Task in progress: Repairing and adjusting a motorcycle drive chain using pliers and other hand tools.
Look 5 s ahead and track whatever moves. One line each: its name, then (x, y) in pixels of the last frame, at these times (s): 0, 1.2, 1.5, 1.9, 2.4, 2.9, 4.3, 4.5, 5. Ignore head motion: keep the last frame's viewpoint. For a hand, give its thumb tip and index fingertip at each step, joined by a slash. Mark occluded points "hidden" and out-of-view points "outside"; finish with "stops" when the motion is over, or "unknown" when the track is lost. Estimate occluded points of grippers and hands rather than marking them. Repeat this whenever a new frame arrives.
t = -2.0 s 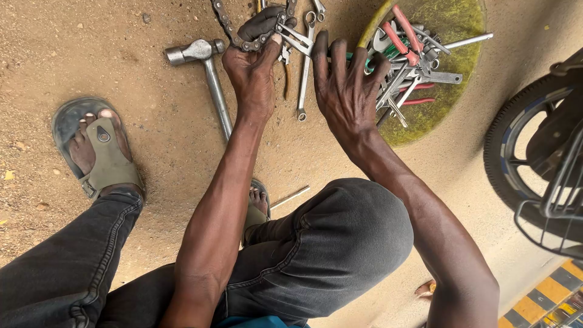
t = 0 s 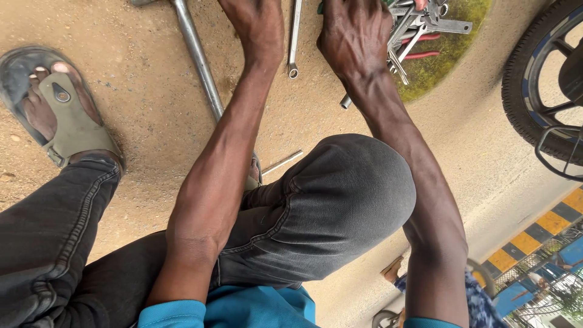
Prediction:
green-handled needle-nose pliers: (322, 8) (333, 19) outside outside outside outside hidden hidden hidden
right hand: (344, 22)/outside (312, 30)/(321, 5) (352, 5)/outside outside outside outside unknown

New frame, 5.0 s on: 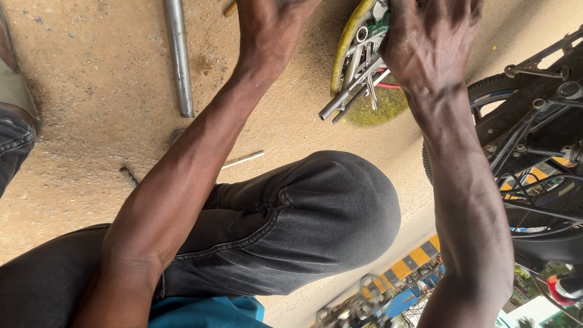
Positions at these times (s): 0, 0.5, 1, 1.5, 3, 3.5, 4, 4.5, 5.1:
green-handled needle-nose pliers: hidden (371, 4) (357, 2) (355, 6) (372, 19) (352, 27) (323, 52) (396, 49) (350, 17)
left hand: outside/(304, 4) outside/(308, 4) outside outside outside outside outside outside outside

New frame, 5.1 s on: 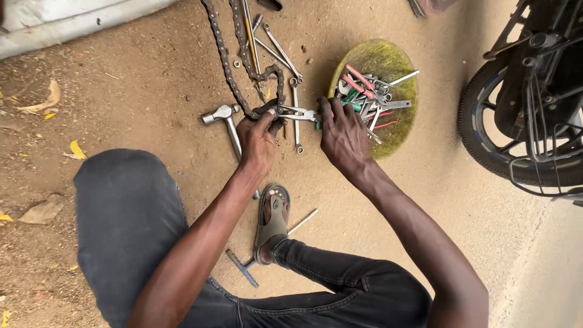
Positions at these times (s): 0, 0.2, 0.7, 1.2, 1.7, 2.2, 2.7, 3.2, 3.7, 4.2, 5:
motorcycle drive chain: (249, 111) (253, 111) (254, 112) (253, 113) (255, 114) (258, 113) (256, 112) (263, 113) (266, 114) (265, 111) (266, 117)
green-handled needle-nose pliers: (322, 118) (324, 116) (323, 117) (322, 115) (323, 121) (322, 117) (331, 117) (330, 115) (331, 119) stops
left hand: (271, 112)/(270, 111) (276, 112)/(277, 106) (278, 113)/(279, 102) (278, 116)/(279, 105) (279, 116)/(279, 103) (282, 117)/(282, 111) (273, 113)/(276, 105) (284, 122)/(281, 104) (287, 126)/(283, 113) (289, 125)/(284, 112) (286, 125)/(279, 108)
right hand: (331, 126)/(326, 98) (330, 122)/(328, 97) (328, 123)/(330, 101) (325, 120)/(329, 99) (328, 122)/(328, 108) (327, 114)/(330, 110) (333, 120)/(327, 104) (331, 114)/(334, 96) (333, 117)/(333, 100) (339, 129)/(335, 107) (337, 124)/(335, 100)

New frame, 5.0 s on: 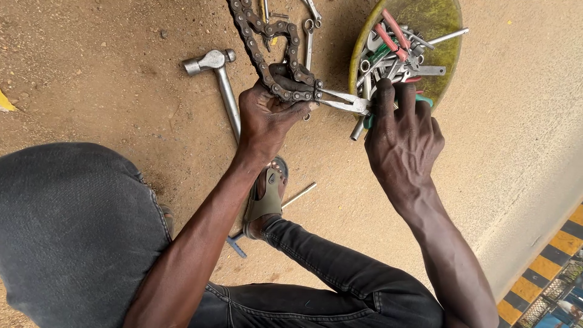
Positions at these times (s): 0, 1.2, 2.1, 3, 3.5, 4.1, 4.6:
motorcycle drive chain: (282, 93) (278, 98) (279, 102) (270, 100) (273, 101) (276, 100) (278, 104)
green-handled needle-nose pliers: (375, 108) (369, 114) (366, 116) (366, 108) (374, 122) (366, 127) (363, 125)
left hand: (310, 107)/(302, 82) (308, 111)/(302, 87) (310, 113)/(301, 91) (304, 112)/(291, 90) (294, 113)/(294, 103) (301, 113)/(300, 96) (302, 118)/(300, 99)
right hand: (378, 113)/(384, 82) (380, 112)/(389, 95) (370, 112)/(373, 104) (369, 111)/(371, 101) (353, 120)/(372, 105) (365, 131)/(376, 110) (364, 128)/(380, 101)

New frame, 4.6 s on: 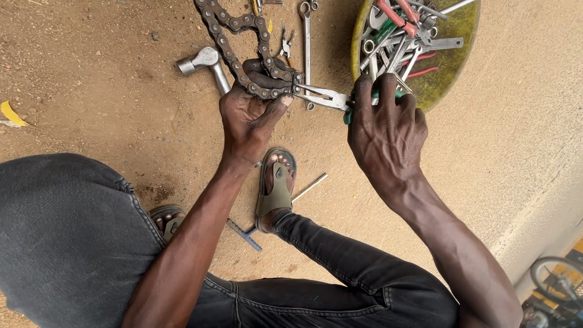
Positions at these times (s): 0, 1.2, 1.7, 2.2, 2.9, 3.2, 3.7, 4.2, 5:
motorcycle drive chain: (259, 91) (254, 93) (250, 90) (249, 92) (240, 86) (240, 77) (241, 80) (241, 81) (235, 85)
green-handled needle-nose pliers: (353, 104) (361, 104) (368, 98) (355, 89) (337, 72) (332, 90) (346, 94) (347, 96) (339, 93)
left hand: (286, 103)/(281, 83) (293, 102)/(283, 88) (285, 103)/(279, 84) (281, 101)/(277, 88) (273, 97)/(264, 82) (271, 94)/(258, 70) (273, 94)/(261, 74) (272, 95)/(259, 74) (269, 91)/(258, 77)
right hand: (356, 107)/(369, 76) (367, 97)/(373, 93) (354, 99)/(373, 82) (319, 96)/(323, 87) (320, 77)/(322, 82) (322, 99)/(320, 103) (334, 104)/(340, 75) (341, 105)/(348, 72) (346, 107)/(347, 69)

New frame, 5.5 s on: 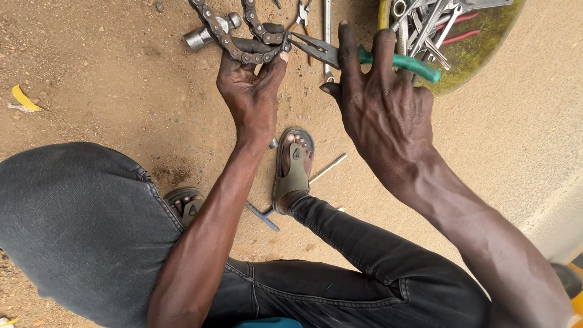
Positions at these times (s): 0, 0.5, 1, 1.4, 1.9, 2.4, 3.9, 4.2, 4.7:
motorcycle drive chain: (244, 56) (227, 52) (227, 53) (230, 53) (234, 55) (225, 54) (232, 57) (232, 57) (227, 56)
green-handled needle-nose pliers: (350, 58) (333, 38) (352, 44) (331, 50) (322, 49) outside (352, 48) (346, 50) (334, 54)
left hand: (282, 63)/(269, 47) (266, 56)/(250, 39) (266, 56)/(249, 40) (269, 59)/(253, 42) (270, 58)/(257, 43) (264, 58)/(248, 43) (267, 63)/(254, 51) (268, 64)/(255, 50) (262, 61)/(251, 49)
right hand: (330, 85)/(351, 29) (339, 57)/(338, 4) (342, 67)/(359, 15) (319, 77)/(328, 24) (341, 68)/(327, 25) (390, 18)/outside (354, 64)/(345, 29) (351, 61)/(338, 30) (340, 62)/(346, 43)

